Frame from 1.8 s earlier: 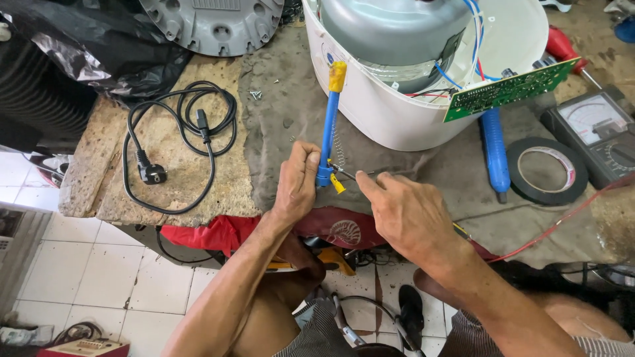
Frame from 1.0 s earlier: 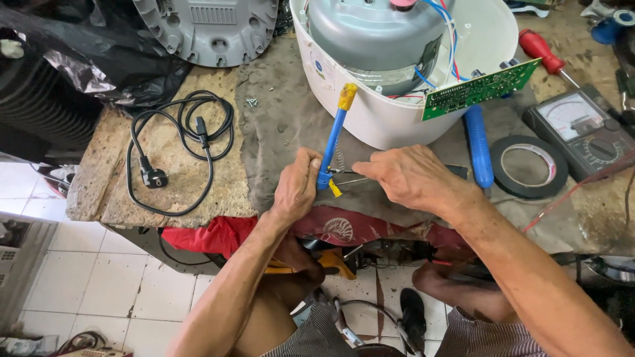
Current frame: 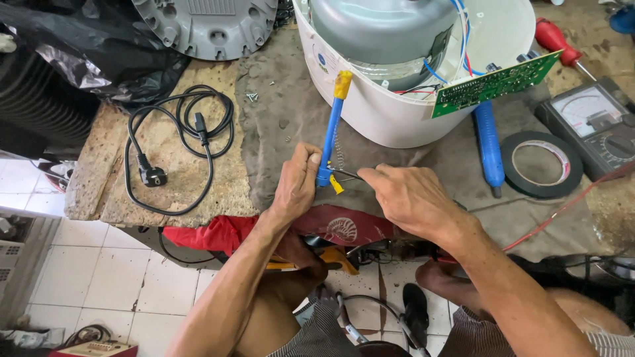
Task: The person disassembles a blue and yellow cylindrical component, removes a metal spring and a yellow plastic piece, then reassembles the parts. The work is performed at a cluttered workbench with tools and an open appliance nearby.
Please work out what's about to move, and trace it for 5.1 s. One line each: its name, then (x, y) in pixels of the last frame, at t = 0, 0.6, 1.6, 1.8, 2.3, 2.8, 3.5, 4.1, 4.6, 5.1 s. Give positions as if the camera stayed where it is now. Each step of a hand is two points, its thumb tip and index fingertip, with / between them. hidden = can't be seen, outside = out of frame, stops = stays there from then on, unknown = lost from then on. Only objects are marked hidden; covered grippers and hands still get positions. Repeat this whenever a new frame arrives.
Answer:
black and yellow screwdriver: (397, 188) (406, 168) (403, 167) (403, 167) (403, 167) (403, 167) (403, 167) (406, 183) (395, 194) (396, 192)
right hand: (383, 181)/(361, 180) (380, 162)/(374, 162) (334, 162)/(335, 156) (339, 166)/(348, 162) (335, 185)/(333, 175) (335, 187)/(331, 175) (361, 180)/(359, 164) (403, 182)/(376, 171) (377, 182)/(353, 172) (379, 182)/(354, 173)

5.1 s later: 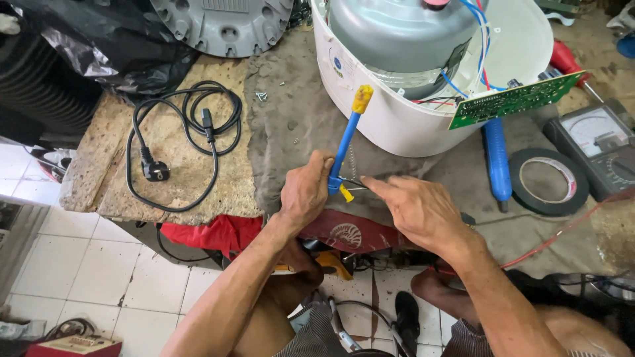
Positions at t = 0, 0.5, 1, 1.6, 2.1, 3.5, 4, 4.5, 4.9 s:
black and yellow screwdriver: (407, 199) (405, 201) (404, 191) (387, 182) (381, 172) (425, 183) (418, 178) (432, 175) (435, 189)
small yellow plastic piece: (346, 193) (334, 199) (330, 198) (332, 200) (333, 199) (338, 190) (341, 191) stops
left hand: (332, 160)/(333, 163) (328, 156)/(338, 165) (328, 155)/(339, 165) (329, 155)/(340, 166) (328, 158)/(339, 172) (328, 149)/(341, 150) (330, 151)/(343, 149) (336, 154)/(347, 149) (333, 154)/(343, 145)
right hand: (390, 188)/(364, 178) (378, 185)/(355, 177) (364, 179)/(346, 174) (341, 168)/(343, 165) (341, 161)/(344, 166) (376, 176)/(371, 176) (372, 170)/(365, 175) (388, 168)/(378, 174) (347, 200)/(358, 183)

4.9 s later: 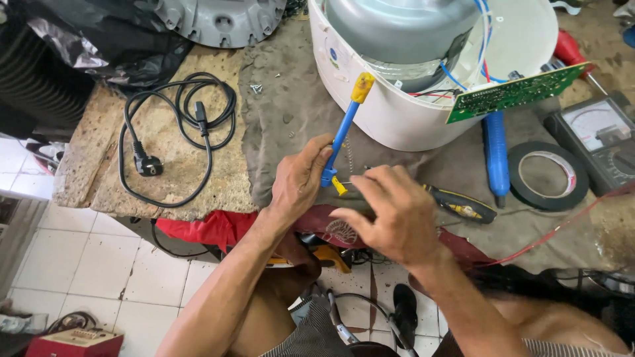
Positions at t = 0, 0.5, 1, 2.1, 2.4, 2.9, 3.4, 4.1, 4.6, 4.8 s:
blue and yellow plunger assembly with spring and rod: (343, 132) (336, 134) (318, 126) (310, 130) stops
small yellow plastic piece: (339, 186) (337, 181) (357, 181) (373, 180) (380, 182) (388, 184) (379, 184) (379, 188) stops
left hand: (329, 150)/(338, 141) (323, 153)/(327, 145) (309, 143)/(312, 142) (358, 177)/(366, 170) (365, 178)/(368, 173) (367, 177)/(375, 170) (371, 179)/(374, 173) (368, 176)/(372, 169) (370, 188)/(369, 178) (371, 191)/(372, 184)
right hand: (342, 197)/(354, 180) (342, 186)/(346, 187) (359, 183)/(354, 178) (380, 179)/(371, 180) (380, 183)/(374, 178) (384, 184)/(385, 187) (379, 189)/(379, 191) (370, 194)/(373, 183) (382, 182)/(376, 178) (382, 189)/(378, 181)

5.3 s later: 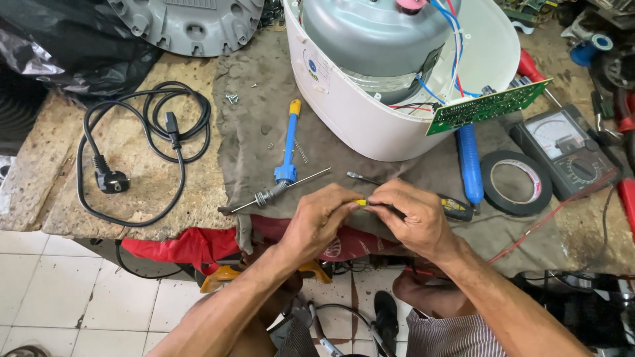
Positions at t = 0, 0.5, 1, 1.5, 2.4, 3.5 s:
right hand: (368, 203)/(365, 201) (366, 203)/(366, 207) (377, 203)/(375, 200) (374, 206)/(371, 208) (382, 196)/(375, 198) (602, 177)/(605, 169)

